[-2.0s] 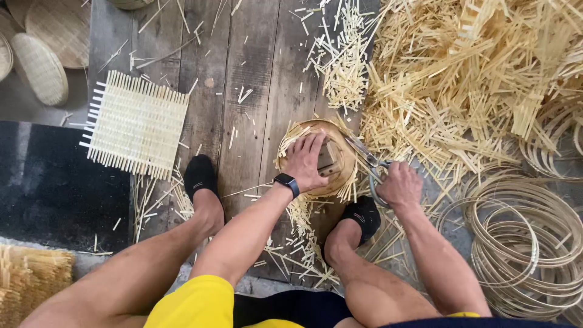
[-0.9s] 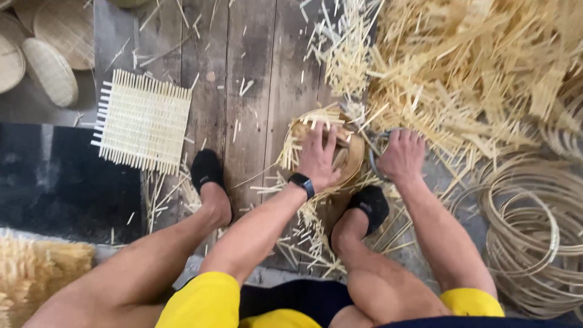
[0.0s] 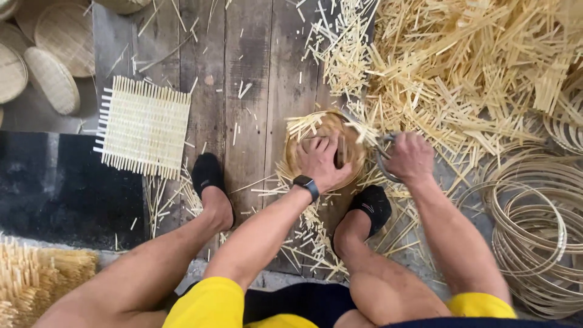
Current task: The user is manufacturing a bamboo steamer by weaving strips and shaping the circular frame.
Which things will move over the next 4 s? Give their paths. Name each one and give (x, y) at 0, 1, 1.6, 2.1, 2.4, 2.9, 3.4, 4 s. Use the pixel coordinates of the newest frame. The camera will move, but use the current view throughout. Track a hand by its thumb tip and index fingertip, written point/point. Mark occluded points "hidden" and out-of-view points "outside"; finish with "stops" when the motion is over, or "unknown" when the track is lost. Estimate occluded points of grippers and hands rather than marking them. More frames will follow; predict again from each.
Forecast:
large metal scissors: (378, 146) (384, 149) (379, 140) (388, 146) (378, 144) (387, 144) (445, 154) (445, 154)
round wooden mold with handle: (326, 151) (325, 154) (325, 155) (324, 154) (325, 153) (322, 154) (329, 167) (332, 157)
round woven bamboo tray: (324, 151) (324, 154) (325, 154) (323, 154) (325, 153) (321, 153) (328, 166) (332, 157)
left hand: (349, 164)/(333, 127) (344, 181)/(317, 126) (330, 191)/(343, 141) (324, 173)/(341, 132) (347, 173)/(338, 129) (329, 189)/(346, 150) (334, 128)/(329, 127) (299, 140)/(295, 139)
right hand: (385, 147)/(401, 139) (395, 152)/(406, 146) (396, 144)/(399, 138) (397, 152)/(407, 152) (396, 143)/(400, 143) (394, 155)/(408, 153) (365, 160)/(369, 154) (366, 166)/(363, 167)

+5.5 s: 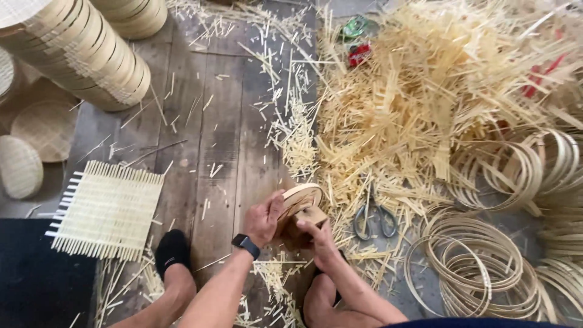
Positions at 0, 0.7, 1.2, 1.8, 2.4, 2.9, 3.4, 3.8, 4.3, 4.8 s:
round wooden mold with handle: (304, 217) (315, 225) (276, 214) (270, 212) hidden hidden hidden hidden hidden hidden
round woven bamboo tray: (293, 199) (220, 141) (201, 58) stops
woven bamboo mat: (108, 210) (108, 210) (108, 210) (92, 212) (259, 194) (274, 209) (270, 204) (269, 203) (279, 205) (272, 213)
left hand: (280, 198)/(282, 191) (208, 185)/(210, 184) (247, 207)/(244, 198) (136, 243)/(111, 233) (234, 239)/(246, 228) (241, 211)/(238, 208) (268, 239)/(256, 232) (267, 242)/(268, 242) (267, 244)/(270, 245) (303, 274)/(302, 278)
right hand: (302, 222)/(302, 208) (334, 231)/(328, 211) (316, 220)/(297, 217) (300, 233)/(295, 238) (330, 201)/(314, 205) (306, 212)/(309, 206) (303, 211)/(308, 209) (302, 207)/(308, 204) (416, 230)/(431, 228) (509, 288)/(515, 292)

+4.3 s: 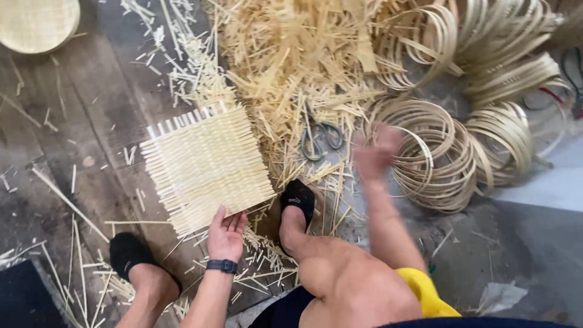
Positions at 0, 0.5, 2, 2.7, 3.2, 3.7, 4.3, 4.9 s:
woven bamboo mat: (209, 169) (201, 180) stops
thin bamboo ring: hidden (419, 164) (257, 210) (215, 168) (204, 173) (206, 176) (208, 171) (216, 169)
left hand: (222, 208)/(226, 208) (268, 221)/(269, 224) (167, 169)/(202, 179) (119, 171)/(142, 164) (152, 183)/(150, 179) (164, 189)/(157, 186) (172, 189)/(165, 187) (179, 188)/(173, 186)
right hand: (359, 135)/(372, 127) (449, 154)/(455, 155) (254, 128)/(245, 122) (278, 121)/(270, 139) (245, 154)/(247, 144) (241, 155)/(244, 148) (242, 151)/(247, 144) (247, 151)/(251, 146)

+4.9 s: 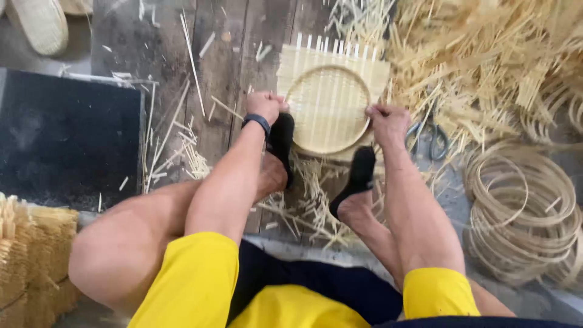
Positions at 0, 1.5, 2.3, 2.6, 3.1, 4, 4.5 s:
large metal scissors: (427, 132) (427, 132) (419, 129) (423, 142) (383, 118) (380, 123) (376, 116)
round wooden mold with handle: hidden hidden (343, 103) (335, 95) (342, 108) (343, 118) (338, 118)
woven bamboo mat: (331, 102) (319, 127) (383, 96) (371, 81) (369, 92) (369, 103) (364, 104)
thin bamboo ring: (328, 109) (314, 135) hidden hidden hidden hidden hidden
left hand: (285, 108)/(281, 103) (316, 80)/(307, 87) (346, 125)/(327, 85) (351, 111)/(337, 66) (356, 126)/(352, 84) (342, 146)/(363, 105) (325, 146)/(362, 115)
right hand: (368, 109)/(374, 106) (349, 82)/(349, 86) (404, 149)/(428, 138) (402, 152)/(408, 145) (387, 135)/(404, 117) (387, 128)/(396, 118) (376, 130)/(394, 114)

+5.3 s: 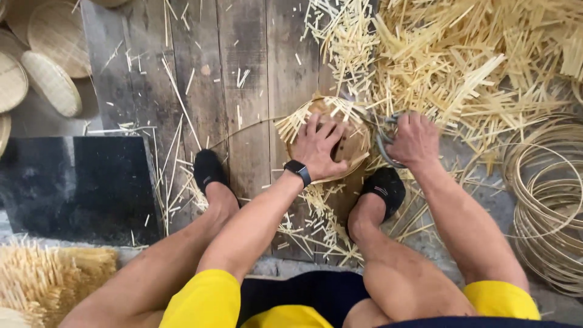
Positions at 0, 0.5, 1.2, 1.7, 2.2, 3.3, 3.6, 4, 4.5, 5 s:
large metal scissors: (383, 132) (390, 131) (380, 128) (380, 126) (389, 129) (386, 128) (378, 124) (436, 108) (440, 122) (440, 122)
woven bamboo mat: (328, 139) (325, 139) (325, 139) (326, 140) (324, 140) (326, 143) (328, 145) (330, 145) (334, 149) (331, 153)
left hand: (342, 164)/(344, 123) (340, 165)/(330, 113) (330, 166)/(334, 115) (346, 165)/(335, 117) (325, 172)/(348, 135) (328, 175)/(350, 145) (324, 175)/(351, 156) (328, 105)/(329, 89) (349, 112)/(341, 108) (299, 140)/(295, 139)
right hand: (385, 135)/(404, 125) (407, 139)/(417, 127) (387, 148)/(407, 125) (387, 139)/(407, 125) (408, 143)/(418, 136) (403, 144)/(411, 133) (388, 138)/(406, 121) (432, 139)/(465, 123) (369, 148)/(374, 153) (369, 160)/(370, 162)

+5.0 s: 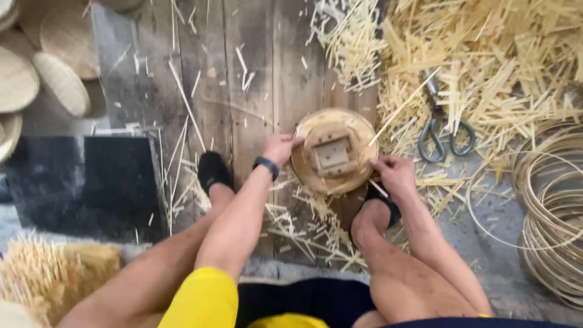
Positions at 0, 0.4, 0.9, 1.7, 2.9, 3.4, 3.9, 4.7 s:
large metal scissors: (441, 126) (441, 126) (441, 126) (441, 126) hidden hidden hidden (475, 134)
round wooden mold with handle: (333, 152) (335, 138) (350, 144) (371, 162) (360, 141) (360, 141) (374, 133) (387, 125)
woven bamboo mat: (333, 152) (335, 138) (340, 132) (295, 152) hidden hidden hidden hidden
tied bundle of woven mats: (55, 276) (55, 276) (55, 276) (55, 276) (108, 280) (80, 283) (89, 199) (124, 181)
left hand: (301, 139)/(297, 138) (317, 168)/(316, 161) (328, 159)/(326, 135) (264, 153)/(267, 153) (88, 311)/(93, 312) outside (56, 230)/(61, 228) (131, 196)/(130, 195)
right hand: (371, 160)/(371, 162) (364, 159)/(363, 161) (360, 153)/(366, 132) (400, 171)/(389, 159) unknown

